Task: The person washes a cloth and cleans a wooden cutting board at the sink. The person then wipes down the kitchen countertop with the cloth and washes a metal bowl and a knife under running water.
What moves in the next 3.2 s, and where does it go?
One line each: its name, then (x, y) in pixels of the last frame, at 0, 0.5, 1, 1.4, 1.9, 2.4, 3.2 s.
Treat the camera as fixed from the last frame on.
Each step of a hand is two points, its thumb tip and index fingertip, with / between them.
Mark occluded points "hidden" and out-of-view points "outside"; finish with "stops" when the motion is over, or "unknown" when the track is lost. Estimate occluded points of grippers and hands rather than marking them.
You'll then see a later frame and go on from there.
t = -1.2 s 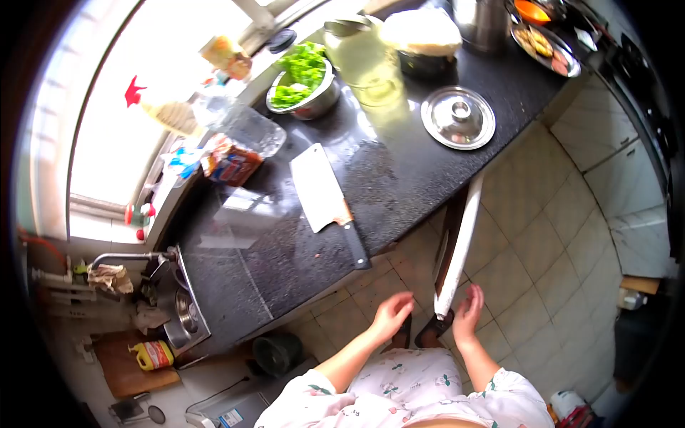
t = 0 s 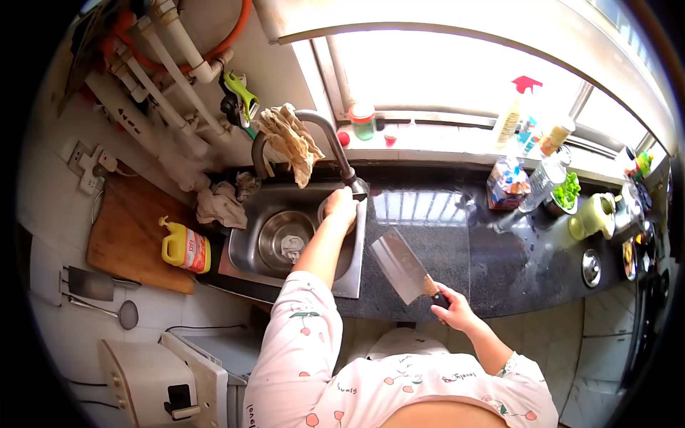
cleaver with black handle: (407, 272) (342, 255) (308, 224) (310, 233) (300, 237) stops
metal faucet handle: (359, 190) (354, 189) (350, 189) (343, 186) stops
left hand: (354, 202)/(346, 196) (349, 198)/(351, 202) (345, 198)/(345, 195) (296, 201)/(279, 186) (282, 205)/(268, 194) (288, 210)/(287, 202) (291, 205)/(285, 199)
right hand: (438, 312)/(438, 288) (348, 276)/(349, 251) (323, 256)/(325, 240) (308, 251)/(309, 226) (302, 252)/(300, 227) (302, 233)/(300, 244) (298, 244)/(295, 251)

